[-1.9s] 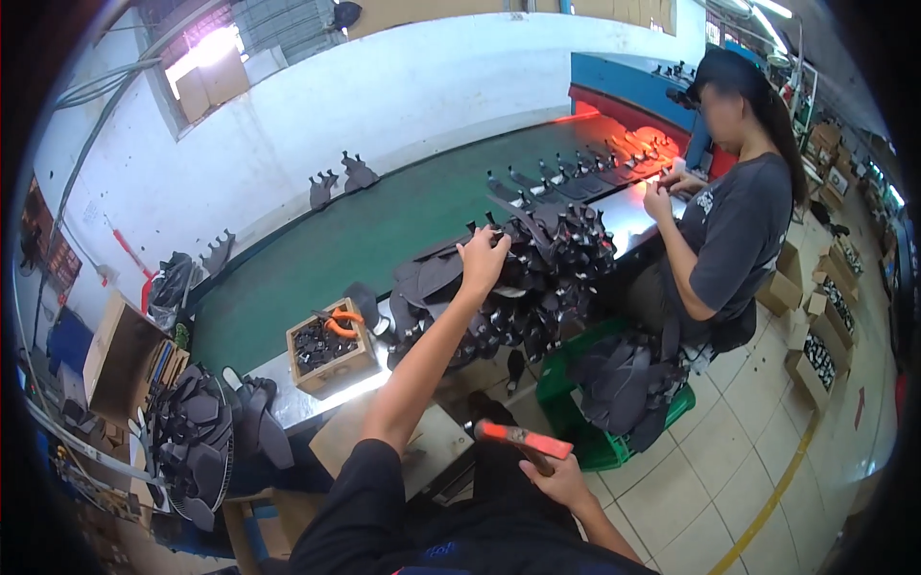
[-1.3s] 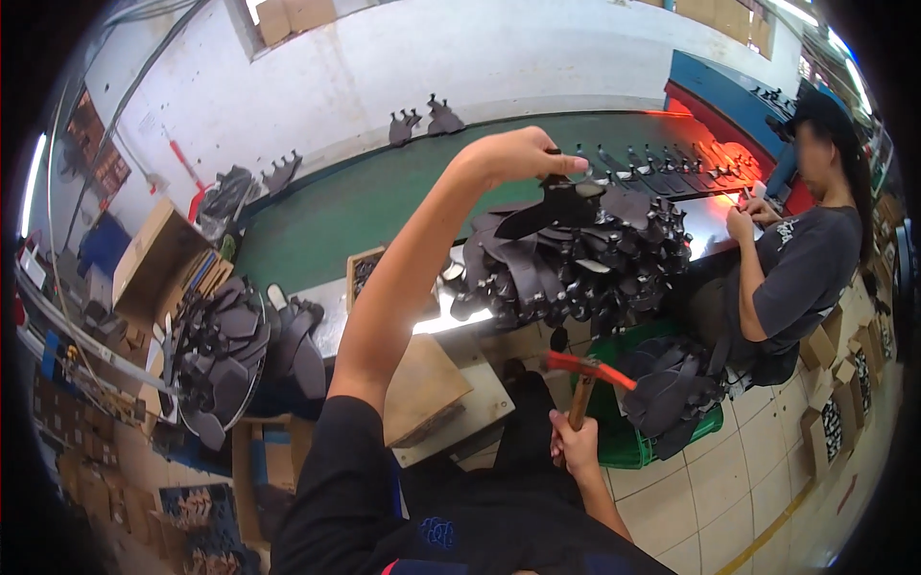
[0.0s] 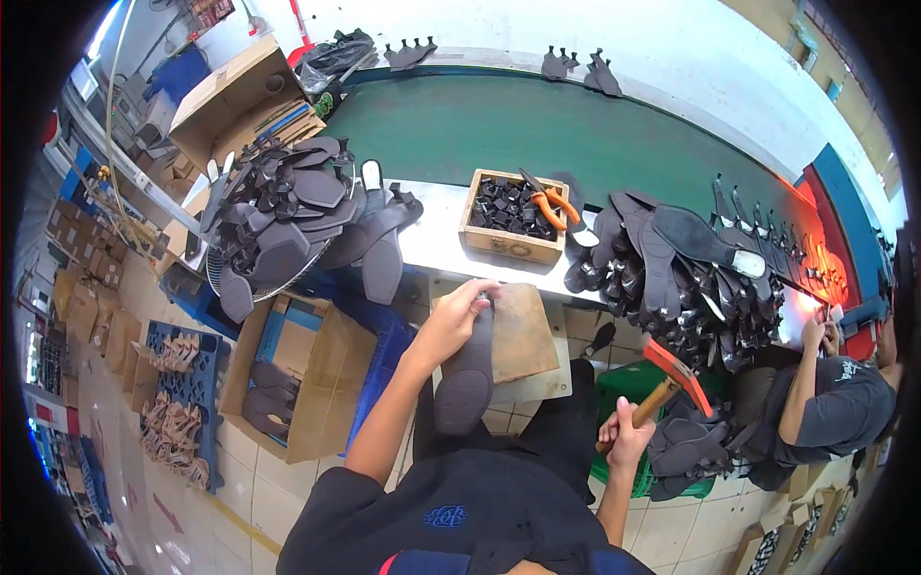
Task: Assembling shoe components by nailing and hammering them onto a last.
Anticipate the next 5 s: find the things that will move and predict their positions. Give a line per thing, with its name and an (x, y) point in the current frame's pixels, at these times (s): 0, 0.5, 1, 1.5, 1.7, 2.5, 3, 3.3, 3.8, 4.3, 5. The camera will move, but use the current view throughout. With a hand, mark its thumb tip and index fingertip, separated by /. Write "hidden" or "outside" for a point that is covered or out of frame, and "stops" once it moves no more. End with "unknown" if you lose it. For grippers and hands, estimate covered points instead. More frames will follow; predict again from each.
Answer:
red-headed hammer with wooden handle: (659, 395) (697, 400) (678, 354) (699, 403) (706, 411) (689, 369) (669, 335) (629, 292) (508, 273) (513, 284) (536, 299)
dark grey heeled shoe sole: (468, 367) (499, 371) stops
small black heel tip with pin: hidden hidden hidden hidden hidden (544, 226) (568, 380) (545, 342) (494, 301) stops
left hand: (477, 303)/(498, 284) (517, 208)/(514, 196) (537, 271)/(539, 262) (513, 208)/(509, 203) (517, 222)/(511, 209) (540, 221)/(541, 219) (547, 387)/(544, 368) (514, 325)/(504, 297) (496, 311)/(491, 289) (498, 314)/(494, 296) (502, 313)/(501, 297)
right hand: (622, 398)/(617, 424) (659, 409)/(657, 395) (632, 367)/(622, 356) (651, 398)/(642, 394) (661, 403)/(651, 401) (641, 375)/(634, 364) (576, 381)/(571, 355) (548, 357)/(553, 339) (501, 304)/(500, 289) (506, 308)/(503, 294) (557, 342)/(559, 299)

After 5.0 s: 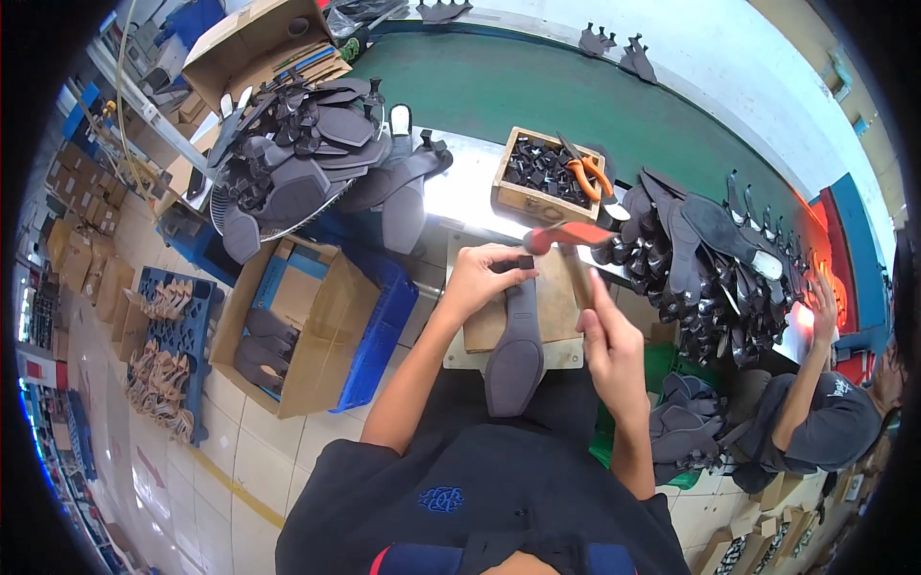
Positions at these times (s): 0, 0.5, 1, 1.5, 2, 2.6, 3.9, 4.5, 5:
red-headed hammer with wooden handle: (574, 263) (572, 279) (701, 313) (563, 298) (606, 315) (607, 369) (698, 543) (715, 501) (686, 432)
dark grey heeled shoe sole: (518, 342) (516, 343) (519, 341) (516, 340) (542, 434) (540, 469) (717, 444) hidden hidden
dark grey heeled shoe sole: (728, 237) (728, 237) (728, 237) (728, 237) (728, 237) (728, 237) (728, 237) (755, 202) (546, 329)
small black heel tip with pin: (525, 262) (524, 262) (528, 261) (540, 305) (556, 365) (562, 417) hidden hidden hidden
left hand: (529, 276)/(528, 259) (528, 275)/(526, 260) (531, 299)/(514, 238) (527, 297)/(515, 236) (551, 396)/(554, 392) (559, 439)/(566, 443) (724, 412)/(732, 407) (750, 213)/(767, 203) (530, 287)/(519, 244)
right hand: (590, 310)/(597, 266) (583, 330)/(588, 287) (642, 356)/(664, 302) (596, 344)/(615, 305) (576, 334)/(557, 334) (578, 417)/(546, 403) (700, 528)/(693, 524) (713, 484)/(706, 481) (666, 424)/(658, 423)

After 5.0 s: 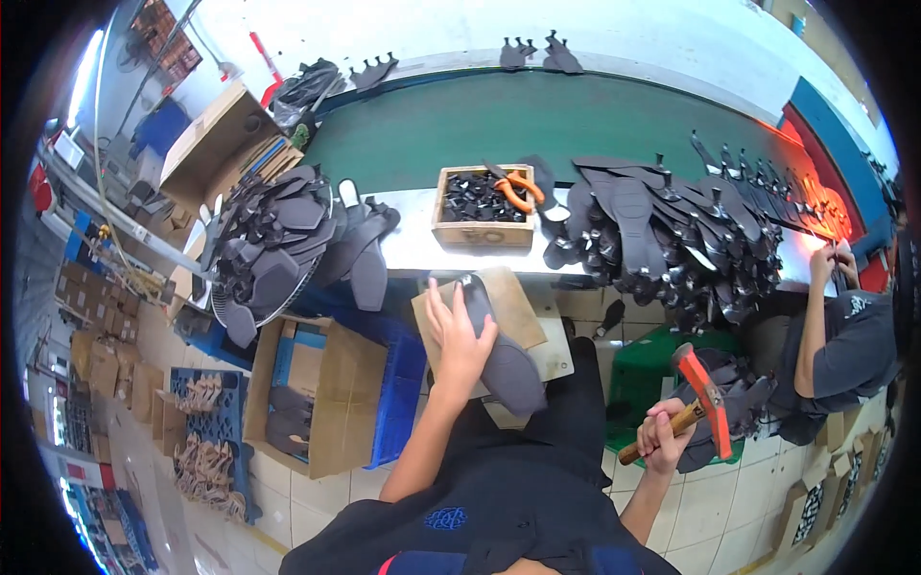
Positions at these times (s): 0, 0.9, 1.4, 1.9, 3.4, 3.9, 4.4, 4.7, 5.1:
red-headed hammer with wooden handle: (688, 414) (634, 358) (596, 292) (531, 258) (509, 292) (555, 274) (523, 299) (546, 278) (503, 330)
dark grey heeled shoe sole: (498, 348) (496, 346) (496, 346) (506, 348) (503, 357) (503, 356) (506, 358) (502, 368) (451, 445)
small black heel tip with pin: hidden (473, 196) (523, 288) (483, 275) (482, 292) (486, 290) (494, 307) (499, 315) (501, 391)
left hand: (489, 311)/(466, 275) (467, 205)/(471, 195) (513, 307)/(512, 274) (492, 294)/(484, 278) (482, 304)/(482, 285) (494, 323)/(468, 271) (493, 319)/(477, 278) (491, 328)/(487, 308) (494, 419)/(510, 425)
right hand: (663, 411)/(655, 412) (607, 354)/(595, 353) (543, 301)/(538, 277) (501, 280)/(501, 265) (506, 312)/(509, 297) (536, 302)/(530, 272) (527, 322)/(519, 296) (528, 295)/(524, 270) (501, 377)/(483, 359)

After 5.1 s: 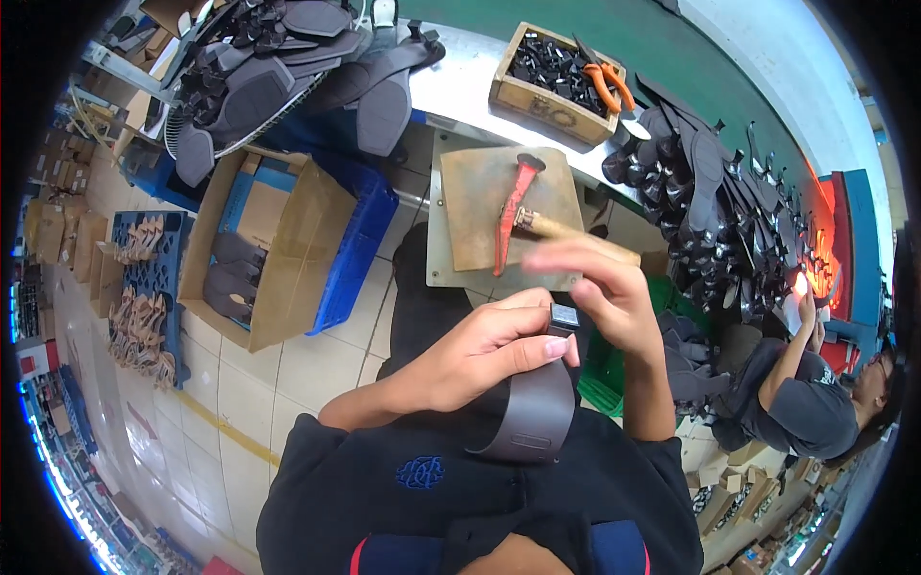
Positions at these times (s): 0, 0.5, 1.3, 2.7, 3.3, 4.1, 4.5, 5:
red-headed hammer with wooden handle: (544, 227) (544, 227) (544, 227) (659, 384) (624, 322) (686, 254) (684, 212) (589, 142)
dark grey heeled shoe sole: (537, 398) (541, 439) (424, 87) stops
dark grey heeled shoe sole: hidden hidden hidden hidden (512, 245) (568, 263) (568, 263) (518, 258)
small black heel tip with pin: (564, 315) (608, 423) hidden hidden hidden hidden hidden hidden
small black heel tip with pin: hidden hidden hidden hidden hidden (574, 78) (606, 193) (541, 158)
left hand: (555, 352)/(559, 358) (597, 439)/(584, 475) (377, 68)/(352, 43) (801, 281)/(799, 262) (521, 163)/(520, 146) (565, 87)/(565, 78) (585, 208)/(607, 189) (524, 183)/(512, 162)
right hand: (561, 294)/(541, 264) (604, 434)/(594, 403) (627, 300)/(615, 302) (626, 371)/(612, 394) (592, 322)/(588, 349) (656, 251)/(643, 219) (618, 210)/(608, 183) (553, 169)/(547, 160)

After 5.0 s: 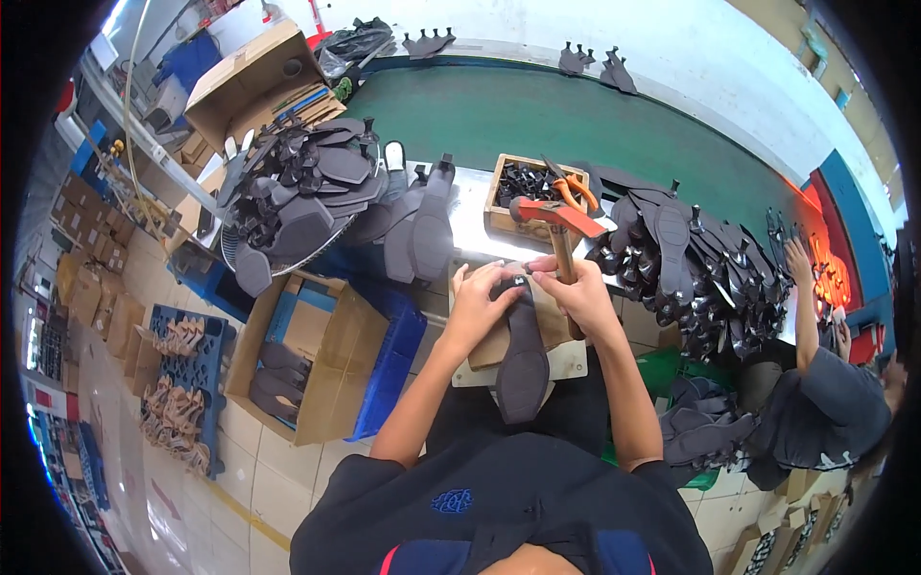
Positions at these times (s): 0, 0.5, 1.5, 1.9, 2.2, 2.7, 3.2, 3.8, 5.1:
red-headed hammer with wooden handle: (561, 247) (533, 279) (625, 324) (574, 306) (610, 290) (533, 322) stops
dark grey heeled shoe sole: (522, 352) (523, 358) (525, 354) (524, 355) (538, 396) (531, 465) (533, 441) (517, 435) (535, 445)
orange-handled pliers: (568, 187) (568, 187) (568, 187) (568, 187) (568, 187) (568, 187) (568, 187) (564, 178) (594, 387)
small black heel tip with pin: (527, 269) (525, 274) (523, 283) (520, 284) (542, 343) (563, 414) (546, 382) (513, 378) (544, 387)
left hand: (520, 291)/(509, 276) (522, 296)/(515, 275) (525, 311)/(500, 260) (522, 312)/(509, 271) (533, 359)/(539, 347) (553, 437)/(568, 435) (544, 406)/(553, 416) (514, 389)/(521, 398) (544, 404)/(551, 425)
right hand: (537, 276)/(533, 269) (529, 291)/(522, 270) (593, 341)/(594, 304) (578, 332)/(572, 314) (589, 313)/(591, 278) (571, 418)/(552, 398) (576, 352)/(575, 337) (567, 189)/(575, 189) (626, 408)/(603, 393)

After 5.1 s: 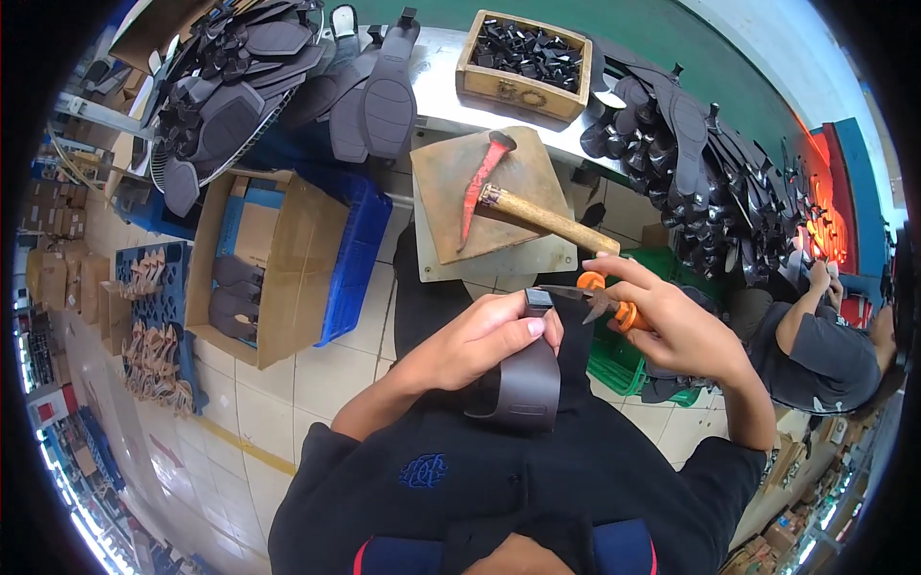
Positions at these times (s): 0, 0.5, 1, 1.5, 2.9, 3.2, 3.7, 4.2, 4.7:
dark grey heeled shoe sole: (527, 377) (533, 371) (533, 370) (533, 377) (532, 383) (545, 383) (539, 390) (539, 404) (538, 403)
orange-handled pliers: (599, 299) (592, 287) (607, 295) (621, 304) (613, 311) (619, 315) (623, 317) (636, 320) (631, 321)
small black heel tip with pin: (538, 299) (542, 291) (540, 287) (542, 292) (544, 293) (549, 294) (550, 300) (552, 314) (551, 312)
left hand: (540, 325)/(545, 347) (543, 317)/(551, 336) (540, 313)/(546, 335) (551, 322)/(553, 344) (551, 318)/(552, 354) (557, 323)/(557, 345) (559, 329)/(558, 359) (559, 347)/(554, 378) (559, 348)/(557, 377)
right hand: (634, 329)/(609, 307) (630, 323)/(611, 291) (619, 331)/(631, 295) (630, 346)/(599, 277) (611, 359)/(614, 297) (613, 364)/(621, 305) (622, 366)/(624, 303) (643, 372)/(623, 291) (634, 389)/(629, 303)

